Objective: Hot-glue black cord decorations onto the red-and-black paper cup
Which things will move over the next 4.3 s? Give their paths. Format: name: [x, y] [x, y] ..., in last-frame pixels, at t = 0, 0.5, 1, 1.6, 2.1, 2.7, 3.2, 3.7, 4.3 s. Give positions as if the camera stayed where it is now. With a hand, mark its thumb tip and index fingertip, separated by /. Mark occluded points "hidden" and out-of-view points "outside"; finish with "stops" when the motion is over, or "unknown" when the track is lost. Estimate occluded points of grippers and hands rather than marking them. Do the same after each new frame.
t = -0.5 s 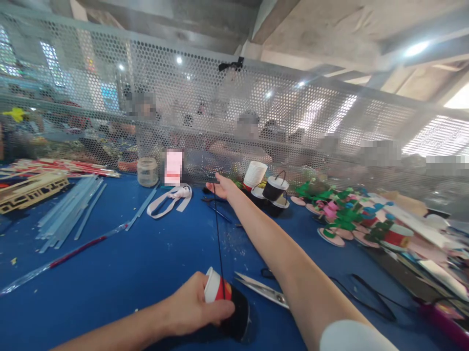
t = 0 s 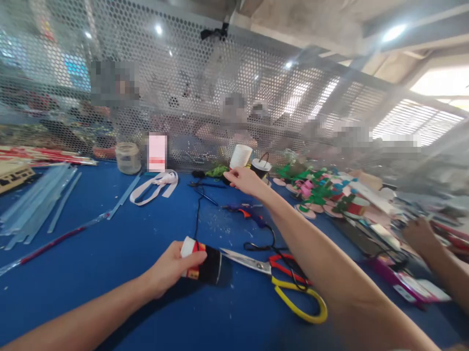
red-and-black paper cup: [201, 261] [194, 248] [192, 241] [196, 238] stops
blue hot glue gun: [245, 212] [246, 210] [251, 226] [237, 245] [238, 249] [237, 255] [235, 258] [239, 253] [241, 244]
left hand: [212, 255]/[209, 263] [201, 234]/[199, 248] [194, 228]/[193, 243] [200, 225]/[200, 238] [199, 225]/[197, 237] [200, 224]/[198, 236] [198, 223]/[194, 236] [200, 226]/[195, 240] [202, 230]/[197, 241]
right hand: [225, 175]/[226, 181] [252, 217]/[250, 211] [241, 238]/[239, 235] [230, 252]/[231, 256] [233, 258]/[240, 265] [239, 262]/[243, 272] [237, 263]/[243, 273] [237, 259]/[243, 268] [239, 252]/[240, 260]

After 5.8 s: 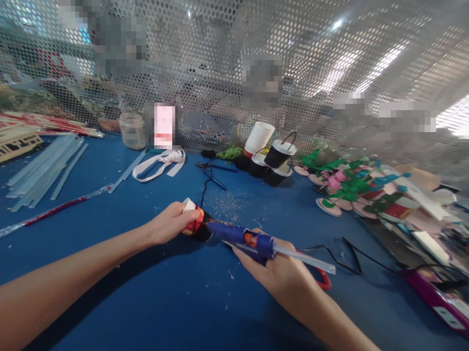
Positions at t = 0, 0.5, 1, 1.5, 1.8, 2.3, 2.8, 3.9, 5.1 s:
red-and-black paper cup: [196, 220] [198, 220] [198, 222] [199, 222] [200, 221] [204, 223] [204, 227] [206, 235] [210, 233]
blue hot glue gun: [243, 238] [236, 251] [256, 219] [245, 195] [244, 197] [263, 203] stops
left hand: [201, 214]/[191, 225] [200, 210]/[201, 224] [201, 210]/[198, 225] [202, 213]/[192, 229] [202, 215]/[192, 230] [210, 232]/[194, 244] [208, 211]/[198, 226] [211, 215]/[197, 230] [210, 224]/[187, 242]
right hand: [240, 245]/[242, 253] [240, 255]/[243, 266] [242, 232]/[247, 237] [241, 197]/[250, 209] [235, 188]/[248, 201] [203, 201]/[203, 203] [224, 189]/[225, 195] [227, 186]/[230, 195] [205, 202]/[210, 207]

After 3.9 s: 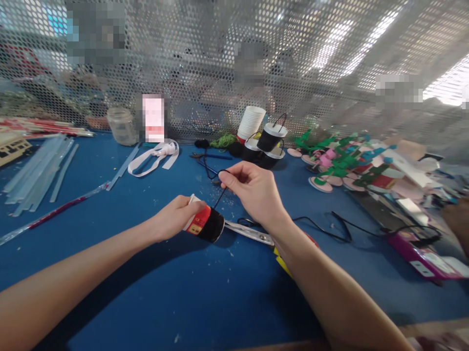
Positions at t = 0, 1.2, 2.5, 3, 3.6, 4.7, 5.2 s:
red-and-black paper cup: [204, 220] [207, 218] [164, 221] [200, 191] [181, 200] [197, 213] [195, 219]
blue hot glue gun: [253, 185] [253, 185] [253, 185] [253, 185] [243, 181] [229, 188] [225, 194]
left hand: [207, 202]/[195, 217] [206, 209]/[186, 228] [165, 205]/[166, 219] [197, 179]/[196, 192] [181, 189]/[181, 203] [200, 220]/[190, 229] [203, 208]/[196, 218]
right hand: [220, 172]/[223, 181] [201, 190]/[206, 194] [263, 216]/[258, 212] [279, 221]/[271, 220] [246, 190]/[243, 189] [215, 204]/[211, 198] [213, 206]/[210, 204]

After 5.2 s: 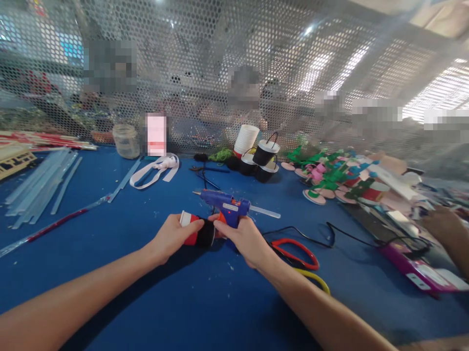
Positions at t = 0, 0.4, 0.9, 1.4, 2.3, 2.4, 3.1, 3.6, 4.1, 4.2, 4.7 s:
red-and-black paper cup: [197, 231] [192, 227] [191, 224] [193, 222] [194, 223] [194, 223] [194, 224] stops
blue hot glue gun: [228, 206] [249, 197] [230, 229] [225, 236] [224, 234] [227, 231] [227, 235] [231, 228] stops
left hand: [205, 220]/[198, 230] [194, 218]/[186, 230] [192, 217]/[186, 229] [193, 213]/[189, 225] [194, 215]/[187, 227] [194, 216]/[187, 229] [195, 218]/[188, 231] [194, 220]/[184, 235] [192, 226]/[185, 239] stops
right hand: [214, 218]/[211, 216] [236, 215]/[235, 217] [227, 243]/[237, 251] [228, 246]/[237, 252] [229, 246]/[240, 253] [229, 243]/[239, 249] [230, 247]/[241, 254] [230, 243]/[241, 250] [232, 239]/[237, 247] stops

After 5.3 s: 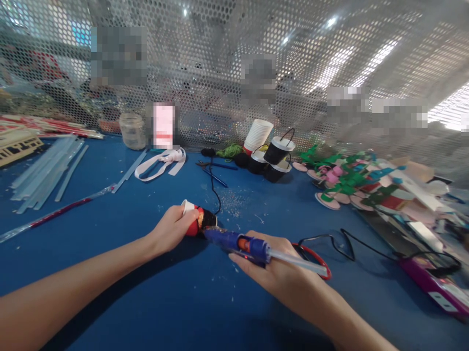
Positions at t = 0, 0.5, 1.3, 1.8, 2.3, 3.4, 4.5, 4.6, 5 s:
red-and-black paper cup: [199, 219] [199, 220] [199, 224] [199, 223] [197, 222] [196, 220] [201, 228] [202, 229] [206, 235]
blue hot glue gun: [240, 245] [242, 241] [248, 226] [247, 224] [247, 235] [254, 187] [258, 192] stops
left hand: [199, 211]/[192, 225] [199, 210]/[191, 223] [199, 220]/[190, 234] [197, 221]/[189, 235] [198, 217]/[188, 232] [194, 216]/[183, 230] [199, 232]/[193, 246] [199, 235]/[193, 249] [202, 227]/[193, 245]
right hand: [235, 251]/[247, 259] [236, 249]/[248, 259] [238, 235]/[242, 242] [237, 235]/[239, 243] [237, 245]/[248, 256] [264, 187]/[271, 198] [212, 197]/[210, 223] [215, 196]/[204, 224] [210, 214]/[210, 217]

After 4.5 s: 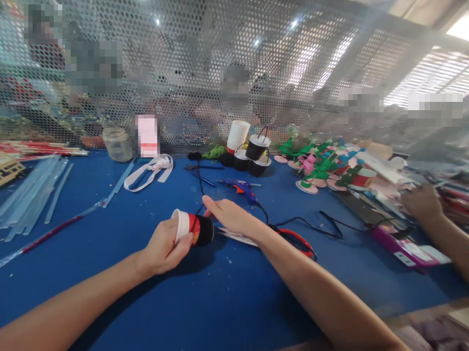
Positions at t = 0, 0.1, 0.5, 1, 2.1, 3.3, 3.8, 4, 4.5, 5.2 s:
red-and-black paper cup: [193, 229] [194, 230] [198, 235] [194, 232] [200, 238] [200, 239] [194, 227] [195, 221] [189, 227] [189, 228]
left hand: [191, 233]/[187, 247] [191, 236]/[187, 250] [194, 229]/[188, 246] [192, 220]/[189, 231] [196, 226]/[190, 241] [196, 232]/[185, 251] [189, 222]/[191, 236] [191, 219]/[193, 228] [196, 221]/[186, 231] [193, 216]/[184, 231]
right hand: [200, 200]/[202, 224] [203, 198]/[196, 226] [198, 215]/[199, 218] [205, 210]/[206, 214] [206, 207]/[208, 212] [199, 216]/[205, 223] [205, 202]/[196, 219] [201, 216]/[195, 209] [193, 226]/[183, 216] [199, 226]/[201, 230]

